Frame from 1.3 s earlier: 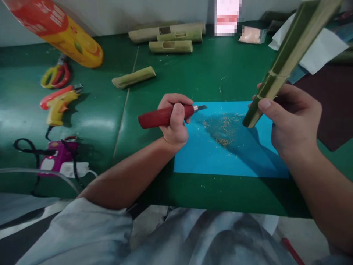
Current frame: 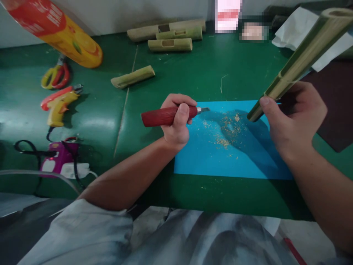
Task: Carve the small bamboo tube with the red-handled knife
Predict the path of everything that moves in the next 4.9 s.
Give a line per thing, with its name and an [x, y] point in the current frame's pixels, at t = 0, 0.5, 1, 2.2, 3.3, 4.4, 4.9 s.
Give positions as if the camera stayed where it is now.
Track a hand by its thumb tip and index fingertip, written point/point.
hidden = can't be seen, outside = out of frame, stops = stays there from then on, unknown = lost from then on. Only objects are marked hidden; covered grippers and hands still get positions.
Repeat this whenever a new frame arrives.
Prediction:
red-handled carving knife: [173, 116] [174, 115] [174, 115] [174, 115] [189, 123] [258, 101] [224, 120]
small green bamboo tube: [285, 77] [283, 78] [296, 77] [280, 82] [224, 135] [227, 125] [214, 123]
left hand: [181, 102]/[195, 107] [182, 102]/[196, 106] [182, 103]/[195, 106] [185, 102]/[197, 107] [208, 121]/[201, 104] [214, 113]/[213, 112] [217, 124]/[216, 119]
right hand: [261, 99]/[272, 91] [259, 97]/[271, 91] [265, 97]/[282, 85] [252, 104]/[265, 94] [233, 127]/[232, 112] [255, 110]/[262, 100] [238, 123]/[228, 113]

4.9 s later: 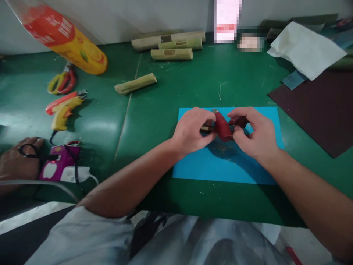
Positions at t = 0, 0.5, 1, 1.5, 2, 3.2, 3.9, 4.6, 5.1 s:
red-handled carving knife: [222, 126] [222, 125] [237, 118] [255, 108] [267, 123] [248, 133] [251, 140] stops
small green bamboo tube: [212, 129] [235, 135] [221, 133] [225, 137] [227, 141] [223, 139] [225, 142] stops
left hand: [216, 129]/[215, 125] [215, 127]/[226, 119] [208, 123]/[213, 120] [214, 132]/[215, 121] [215, 143]/[222, 115] [215, 141]/[221, 119] [220, 145]/[215, 136] [224, 149]/[217, 136] [224, 149]/[216, 136]
right hand: [235, 128]/[226, 119] [226, 136]/[221, 120] [232, 124]/[236, 111] [245, 117]/[268, 87] [237, 131]/[260, 94] [234, 140]/[236, 121] [226, 142]/[223, 139] stops

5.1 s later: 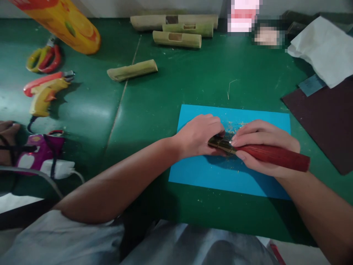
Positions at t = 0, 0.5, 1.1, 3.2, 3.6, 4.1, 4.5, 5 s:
red-handled carving knife: [265, 154] [264, 152] [265, 153] [273, 145] [265, 147] [264, 149] stops
right hand: [234, 150]/[231, 148] [235, 149]/[232, 148] [234, 148]/[232, 147] [253, 144]/[242, 137] [242, 150]/[234, 138] [235, 148]/[231, 143] [237, 148]/[233, 144] [236, 147]/[232, 148]

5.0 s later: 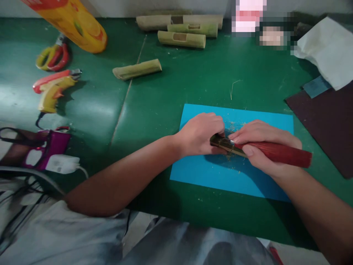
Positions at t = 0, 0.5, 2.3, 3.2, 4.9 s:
red-handled carving knife: [265, 151] [269, 157] [289, 140] [269, 152] [290, 160]
right hand: [238, 147]/[234, 148] [244, 151]/[237, 151] [264, 130]/[256, 133] [236, 154]/[235, 145] [270, 157]/[256, 153]

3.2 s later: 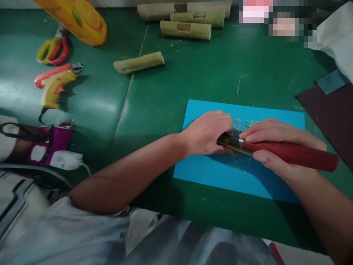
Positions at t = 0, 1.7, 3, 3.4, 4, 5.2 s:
red-handled carving knife: [282, 152] [306, 162] [316, 140] [329, 140] [323, 140] hidden
small green bamboo tube: [243, 148] [246, 150] [239, 144] [239, 144] [239, 144] [242, 136]
left hand: [234, 150]/[226, 137] [236, 156]/[228, 140] [252, 189]/[234, 195] [226, 229]/[230, 214] [244, 145]/[229, 148] [223, 139]/[224, 132]
right hand: [244, 154]/[244, 144] [283, 158]/[266, 153] [306, 121]/[296, 133] [318, 122]/[296, 133] [326, 119]/[299, 130] unknown

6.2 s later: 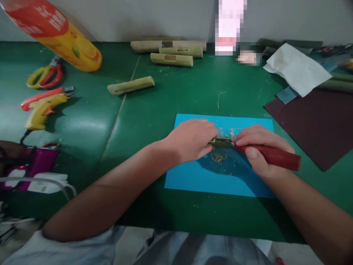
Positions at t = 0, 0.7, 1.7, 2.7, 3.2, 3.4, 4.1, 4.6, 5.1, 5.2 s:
red-handled carving knife: [264, 154] [229, 188] [258, 182] [246, 159] [195, 107] [186, 92] [200, 129] [198, 125] [201, 128] [204, 132]
left hand: [211, 146]/[211, 142] [211, 145]/[211, 143] [212, 150]/[208, 147] [247, 168]/[238, 144] [204, 109]/[199, 100] [167, 80]/[177, 89] [224, 127]/[222, 119] [221, 127]/[212, 129] [221, 128]/[214, 134] [221, 132]/[214, 137]
right hand: [238, 149]/[235, 148] [212, 172]/[219, 175] [232, 175]/[229, 167] [233, 143]/[230, 140] [219, 143]/[238, 117] [217, 152]/[231, 138] [220, 145]/[223, 144] [218, 146]/[222, 145] stops

